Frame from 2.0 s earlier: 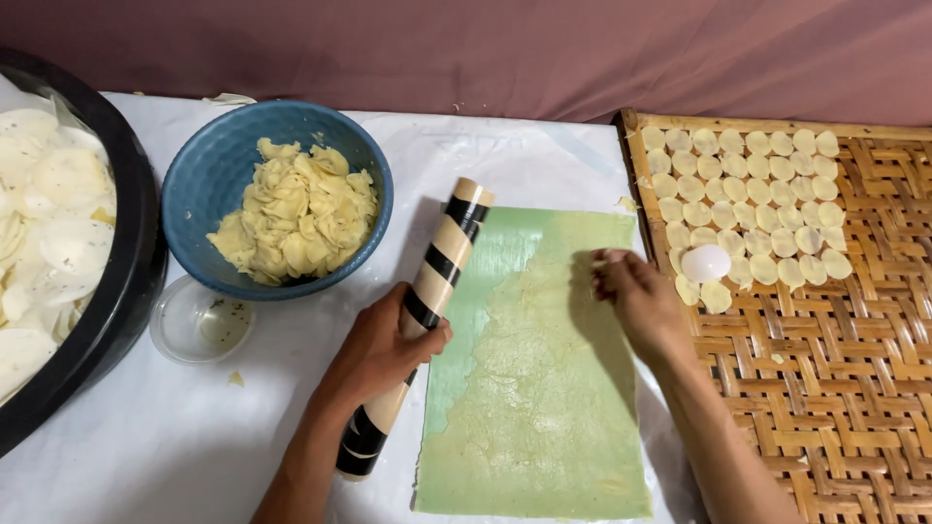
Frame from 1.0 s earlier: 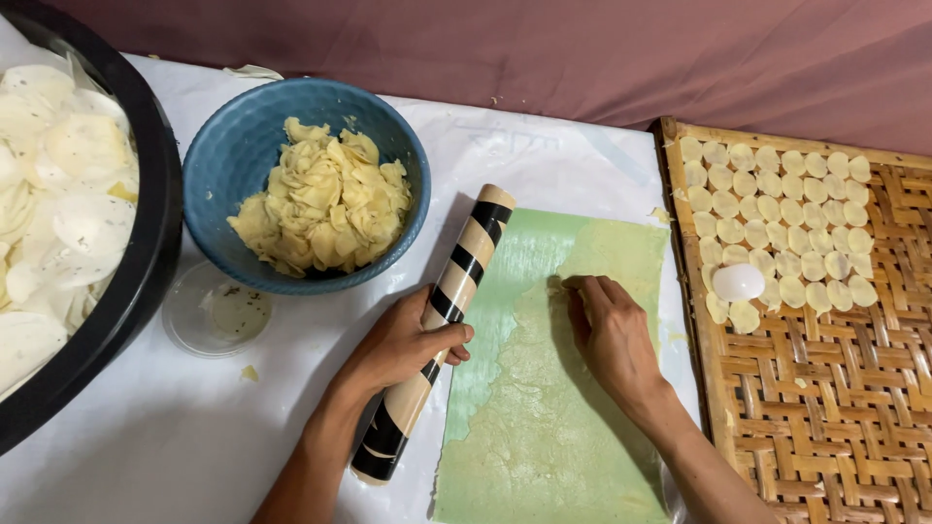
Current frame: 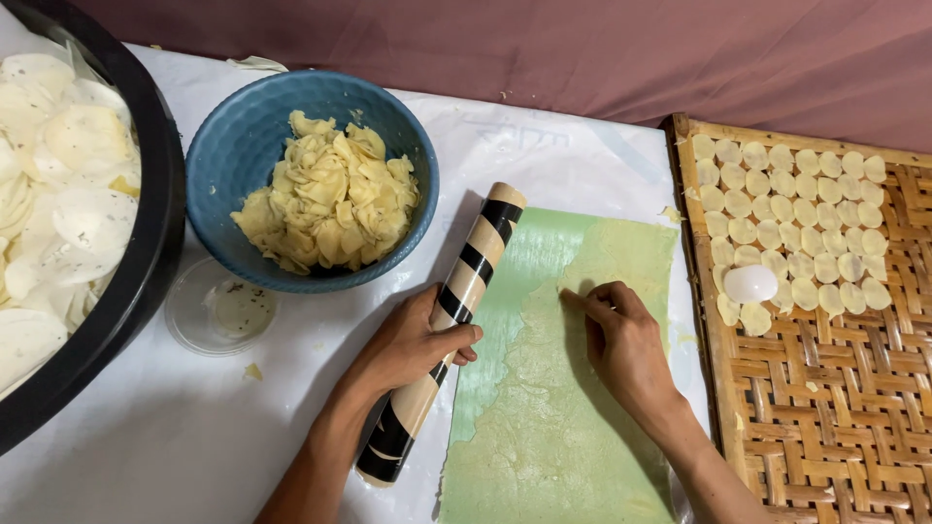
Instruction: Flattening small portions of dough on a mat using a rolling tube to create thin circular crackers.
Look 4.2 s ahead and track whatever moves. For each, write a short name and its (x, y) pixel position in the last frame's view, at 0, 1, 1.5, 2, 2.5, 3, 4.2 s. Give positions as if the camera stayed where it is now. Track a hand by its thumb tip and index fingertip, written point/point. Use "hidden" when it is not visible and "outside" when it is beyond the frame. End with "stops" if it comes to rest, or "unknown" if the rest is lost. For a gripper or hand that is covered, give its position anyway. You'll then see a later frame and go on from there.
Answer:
black-striped rolling tube: (443, 333) (446, 334) (447, 335) (449, 326) (443, 320) (482, 329) (504, 276)
small dough piece: hidden hidden hidden (467, 427) (490, 403) stops
left hand: (483, 340)/(473, 325) (485, 340)/(476, 326) (489, 346)/(476, 329) (483, 331)/(473, 319) (478, 327)/(469, 314) (521, 344)/(524, 303) (567, 240)/(523, 189)
right hand: (592, 315)/(568, 305) (560, 313)/(558, 309) (582, 332)/(568, 309) (474, 435)/(481, 433) (486, 523)/(500, 513) (594, 330)/(602, 290) (573, 219)/(588, 178)

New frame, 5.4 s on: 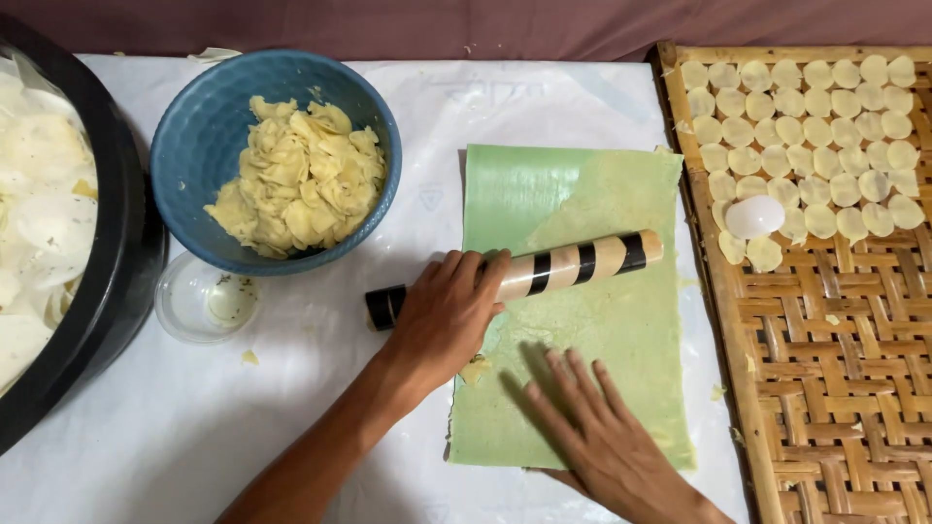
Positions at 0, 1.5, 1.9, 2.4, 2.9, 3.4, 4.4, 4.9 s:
black-striped rolling tube: (514, 278) (471, 319) (472, 310) (477, 350) (476, 339) (482, 297) (480, 341) (487, 377)
green mat with flattened dough: (571, 303) (569, 277) stops
left hand: (496, 303)/(505, 258) (483, 288)/(454, 230) (469, 247)/(442, 212) (484, 354)/(453, 294) (486, 332)/(455, 272) (483, 247)/(451, 212) (483, 339)/(451, 278) (492, 427)/(467, 362)
right hand: (529, 481)/(522, 390) (522, 253)/(538, 191) (534, 202)/(551, 166) (525, 332)/(543, 258) (529, 304)/(545, 242) (501, 270)/(511, 218) (516, 316)/(525, 251) (537, 407)/(545, 341)

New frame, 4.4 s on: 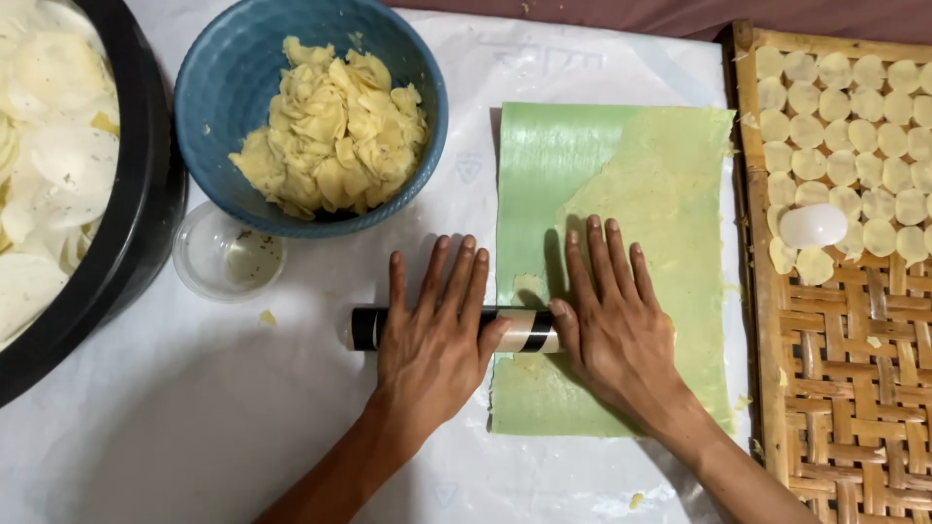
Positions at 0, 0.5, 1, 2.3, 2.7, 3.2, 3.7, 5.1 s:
black-striped rolling tube: (510, 330) (511, 368) (512, 361) (501, 230) (502, 225) (521, 325) (494, 340) (487, 338)
small dough piece: (536, 339) (536, 339) (536, 339) (513, 315) (513, 356) (507, 373) hidden hidden
left hand: (512, 328)/(484, 257) (510, 420)/(492, 351) (516, 381)/(481, 314) (511, 248)/(479, 201) (512, 245)/(482, 200) (514, 348)/(502, 300) (503, 330)/(462, 265) (504, 320)/(461, 250)
right hand: (553, 308)/(571, 236) (562, 406)/(578, 336) (549, 400)/(572, 333) (529, 324)/(524, 313) (513, 398)/(504, 375) (580, 390)/(591, 350) (546, 340)/(556, 268) (527, 330)/(549, 250)

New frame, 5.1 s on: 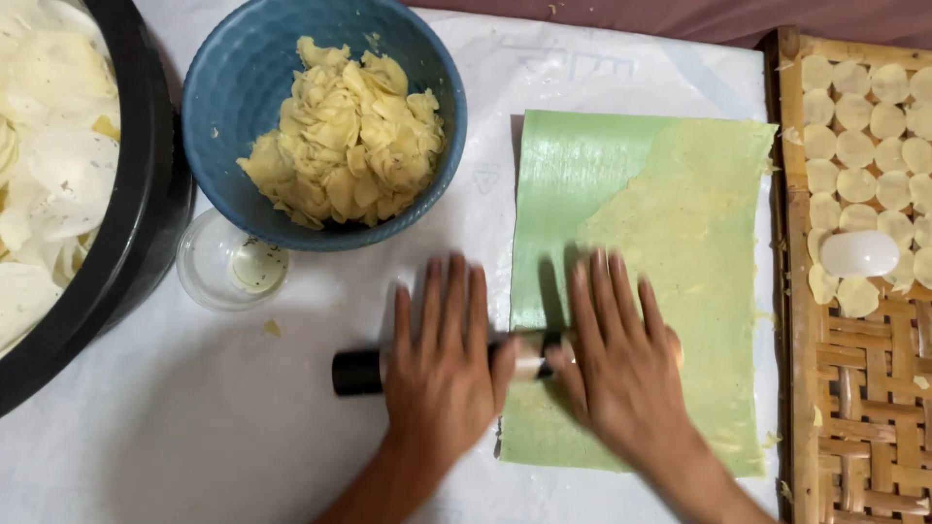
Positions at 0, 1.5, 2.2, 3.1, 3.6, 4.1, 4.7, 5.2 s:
black-striped rolling tube: (505, 360) (458, 331) (489, 319) (500, 358) (504, 364) (505, 345) (510, 371) (499, 396)
small dough piece: hidden (420, 113) (525, 359) (527, 306) stops
left hand: (524, 341)/(481, 267) (486, 295)/(451, 252) (493, 284)/(459, 244) (499, 386)/(490, 334) (521, 357)/(494, 287) (523, 320)/(491, 253) (530, 390)/(503, 315) (475, 419)/(493, 379)
right hand: (547, 353)/(573, 268) (437, 162)/(425, 153) (532, 373)/(527, 358) (603, 429)/(581, 395) (552, 351)/(565, 279) (552, 321)/(566, 250) (557, 388)/(580, 315) (552, 419)/(572, 354)

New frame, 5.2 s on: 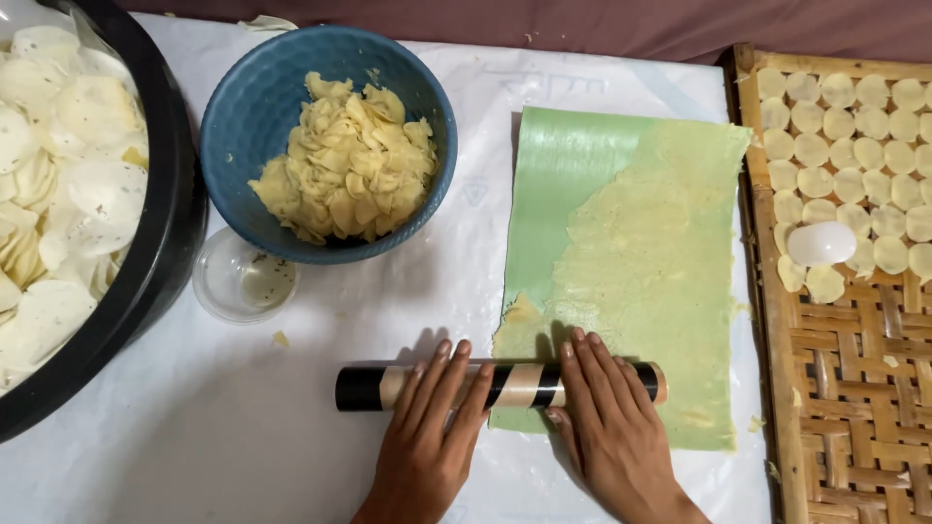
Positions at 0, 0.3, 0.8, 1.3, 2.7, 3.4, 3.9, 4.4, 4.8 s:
black-striped rolling tube: (501, 386) (511, 348) (505, 288) (509, 292) (508, 311) (511, 333) (489, 254) (507, 245) (528, 379)
green mat with flattened dough: (620, 277) (620, 277) (620, 277) (620, 277) (620, 277) (620, 277) (620, 277) (623, 272) (624, 297)
left hand: (478, 407)/(494, 369) (500, 365)/(489, 314) (523, 256)/(490, 194) (529, 274)/(494, 212) (533, 343)/(494, 274) (516, 367)/(499, 303) (501, 281)/(486, 223) (500, 280)/(479, 232) (516, 392)/(505, 363)
right hand: (552, 407)/(568, 344) (557, 372)/(565, 317) (545, 247)/(561, 183) (545, 268)/(567, 200) (542, 322)/(560, 257) (565, 356)/(566, 293) (561, 180)/(580, 141) (572, 441)/(544, 415) (581, 478)/(571, 454)

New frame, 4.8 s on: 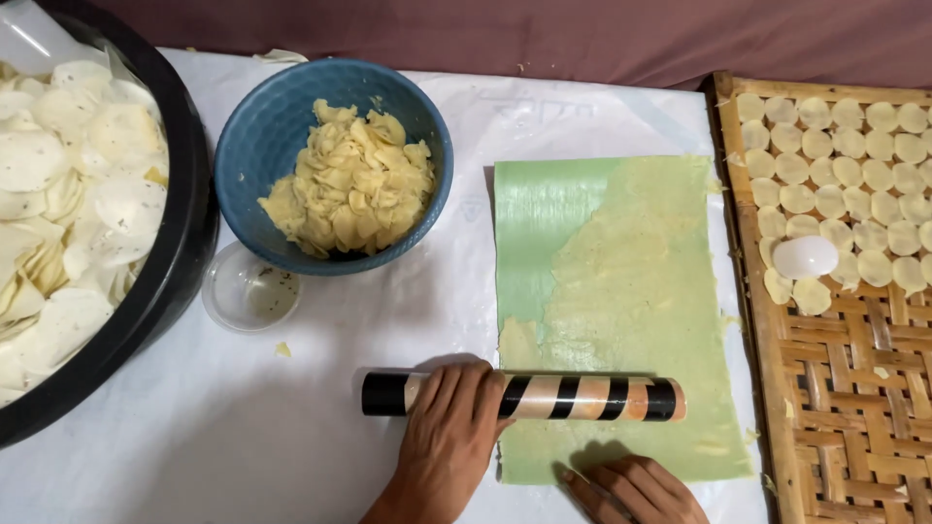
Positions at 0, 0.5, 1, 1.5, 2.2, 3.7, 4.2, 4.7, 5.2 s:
black-striped rolling tube: (523, 396) (533, 318) (508, 289) (529, 283) (523, 284) (529, 293) (525, 380) (521, 334) (516, 325)
small dough piece: hidden hidden hidden hidden (415, 203) (548, 363) (547, 349) hidden hidden
left hand: (512, 410)/(500, 380) (545, 288)/(509, 226) (497, 291)/(484, 253) (504, 305)/(499, 261) (508, 296)/(496, 272) (515, 306)/(510, 272) (507, 392)/(512, 355) (522, 329)/(498, 267) (524, 303)/(502, 247)
right hand: (579, 496)/(568, 472) (570, 308)/(575, 243) (514, 215)/(518, 172) (439, 208)/(424, 212) (422, 204)/(400, 187) (549, 381)/(541, 360) (602, 403)/(600, 356) (573, 328)/(589, 264) (569, 281)/(580, 221)

